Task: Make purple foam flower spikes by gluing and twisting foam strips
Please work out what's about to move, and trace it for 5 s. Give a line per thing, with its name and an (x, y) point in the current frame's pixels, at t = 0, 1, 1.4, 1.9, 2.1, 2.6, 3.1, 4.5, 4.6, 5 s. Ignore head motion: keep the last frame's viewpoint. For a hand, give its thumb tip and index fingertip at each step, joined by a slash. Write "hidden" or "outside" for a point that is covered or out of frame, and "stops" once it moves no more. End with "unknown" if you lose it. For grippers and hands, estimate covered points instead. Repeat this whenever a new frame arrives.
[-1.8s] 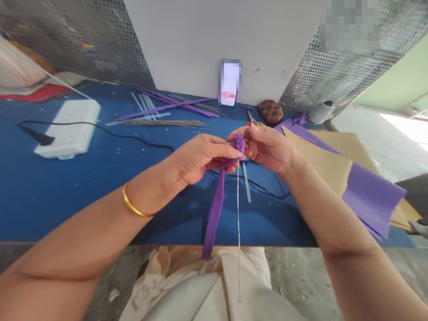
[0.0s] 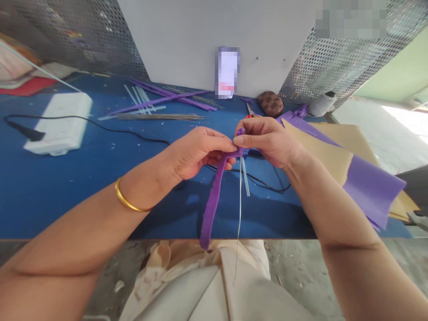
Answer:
purple foam flower spike with wire stem and trailing strip: (222, 165) (213, 152) (218, 155) (220, 154) (222, 154) (212, 145) (214, 152) (221, 154) (220, 155) (212, 164)
left hand: (241, 149)/(239, 153) (236, 129)/(232, 135) (237, 135)/(231, 141) (238, 135)/(233, 143) (240, 136)/(235, 143) (231, 125)/(228, 129) (232, 130)/(232, 133) (236, 131)/(232, 137) (236, 131)/(233, 137) (231, 141)/(223, 146)
right hand: (233, 140)/(242, 143) (252, 109)/(249, 105) (265, 97)/(259, 101) (239, 127)/(239, 129) (245, 116)/(250, 124) (254, 112)/(254, 108) (257, 117)/(262, 137) (255, 129)/(258, 117) (259, 126)/(257, 120) (250, 130)/(247, 133)

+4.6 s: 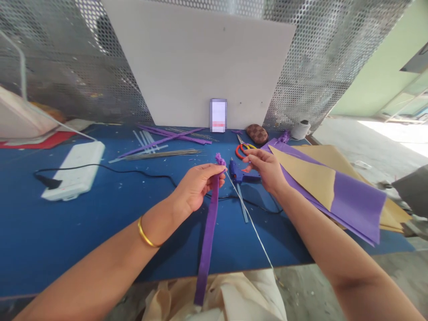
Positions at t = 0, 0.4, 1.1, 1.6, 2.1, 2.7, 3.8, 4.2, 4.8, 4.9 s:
purple foam flower spike with wire stem and trailing strip: (215, 191) (210, 196) (213, 202) (213, 202) (213, 202) (213, 202) (213, 202) (212, 198) (207, 193) (205, 193)
left hand: (227, 166)/(226, 170) (225, 172)/(219, 177) (235, 175)/(233, 181) (224, 166)/(224, 175) (206, 155)/(206, 157) (205, 150)/(201, 164) (211, 173)/(210, 180) (221, 177)/(217, 184) (219, 160)/(221, 168) (218, 159)/(220, 167)
right hand: (247, 158)/(245, 152) (240, 162)/(238, 163) (230, 171)/(229, 174) (233, 171)/(230, 171) (237, 165)/(235, 170) (241, 159)/(243, 172) (226, 196)/(232, 193) (232, 190)/(232, 192) (240, 173)/(237, 175) (249, 171)/(243, 165)

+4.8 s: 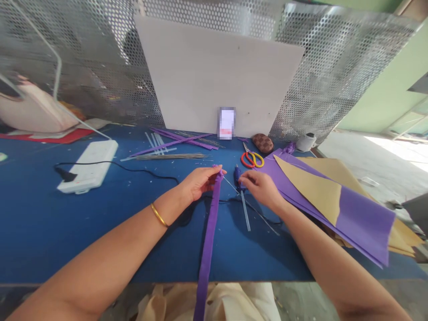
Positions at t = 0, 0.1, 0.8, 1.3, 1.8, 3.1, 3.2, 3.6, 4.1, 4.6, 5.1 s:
purple foam flower spike with wire stem and trailing strip: (216, 196) (215, 196) (210, 191) (199, 182) (206, 182) stops
blue hot glue gun: (239, 179) (239, 179) (269, 154) (323, 152) (239, 185) (236, 186) (236, 186) (236, 188) (235, 188) stops
left hand: (226, 166)/(226, 174) (225, 165)/(225, 173) (221, 163)/(222, 165) (206, 151)/(206, 151) (220, 155)/(221, 155) (221, 156)/(222, 156) (221, 156)/(222, 156) (220, 155)/(221, 155) (219, 154)/(219, 153) (217, 152)/(217, 152) (215, 151)/(216, 151)
right hand: (245, 180)/(242, 182) (254, 179)/(248, 173) (269, 166)/(272, 159) (306, 154)/(305, 149) (231, 196)/(238, 193) (231, 195)/(243, 197) (231, 195)/(243, 198) (229, 197)/(245, 199) (227, 198)/(245, 200) stops

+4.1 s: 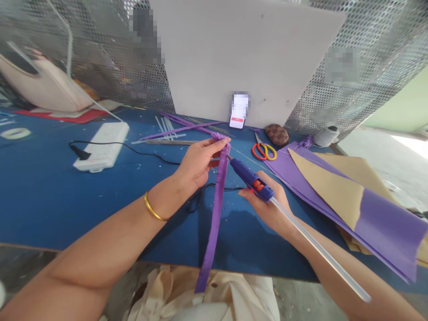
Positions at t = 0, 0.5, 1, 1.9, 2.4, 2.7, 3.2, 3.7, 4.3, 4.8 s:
purple foam flower spike with wire stem and trailing strip: (221, 169) (221, 169) (220, 168) (217, 168) (220, 165) (220, 166) (238, 184) (252, 196) (249, 200) (251, 203)
blue hot glue gun: (252, 180) (251, 181) (250, 183) (245, 186) (252, 174) (250, 172) stops
left hand: (232, 141)/(232, 141) (230, 139)/(230, 140) (227, 138)/(228, 138) (224, 135)/(224, 137) (217, 132)/(219, 133) (219, 136)/(221, 136) (245, 158)/(248, 158) (260, 181)/(251, 161) (266, 185)/(262, 170) (267, 190)/(268, 197)
right hand: (238, 190)/(257, 194) (238, 191)/(258, 194) (236, 192)/(258, 195) (233, 196)/(255, 196) (241, 183)/(256, 183) (253, 180)/(254, 172) (264, 162)/(259, 158) (258, 177)/(249, 173) (265, 181)/(258, 181) (270, 176)/(263, 183)

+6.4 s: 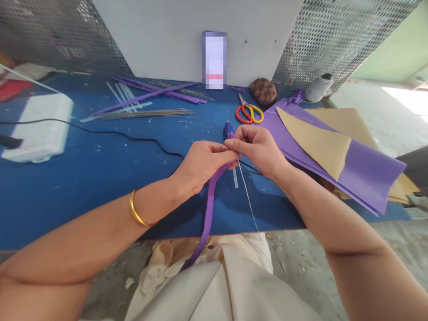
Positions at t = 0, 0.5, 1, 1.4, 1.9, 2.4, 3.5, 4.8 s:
purple foam flower spike with wire stem and trailing strip: (218, 174) (224, 168) (226, 163) (223, 164) (217, 165) (217, 166) (225, 164) (219, 168)
left hand: (245, 153)/(241, 161) (244, 149)/(241, 160) (242, 144)/(245, 154) (241, 147)/(242, 156) (243, 152)/(241, 154) (245, 155)/(240, 154) (242, 152)/(244, 156) (243, 156)/(241, 160)
right hand: (222, 140)/(242, 148) (236, 139)/(232, 143) (240, 133)/(240, 144) (237, 138)/(242, 146) (228, 142)/(244, 144) (227, 143)/(243, 146) (240, 136)/(236, 142) (224, 146)/(240, 149)

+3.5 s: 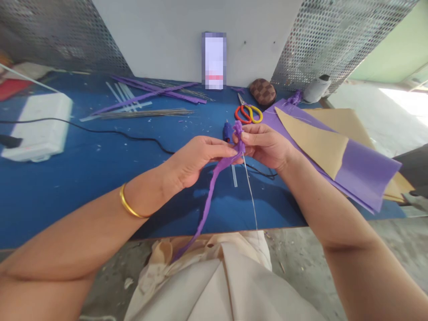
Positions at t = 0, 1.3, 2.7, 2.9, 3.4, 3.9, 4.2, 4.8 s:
purple foam flower spike with wire stem and trailing strip: (225, 162) (219, 167) (224, 161) (224, 161) (218, 162) (221, 162) (219, 164) (215, 149)
left hand: (241, 150)/(243, 155) (242, 155)/(240, 158) (240, 153)/(241, 157) (239, 154)/(240, 156) (240, 155)/(239, 156) (243, 155)/(242, 155) (243, 157)/(243, 156) (233, 134)/(230, 134)
right hand: (239, 136)/(235, 142) (224, 145)/(239, 148) (239, 142)/(239, 146) (235, 144)/(243, 148) (227, 145)/(244, 145) (233, 132)/(236, 144) (232, 139)/(233, 146) (232, 128)/(231, 140)

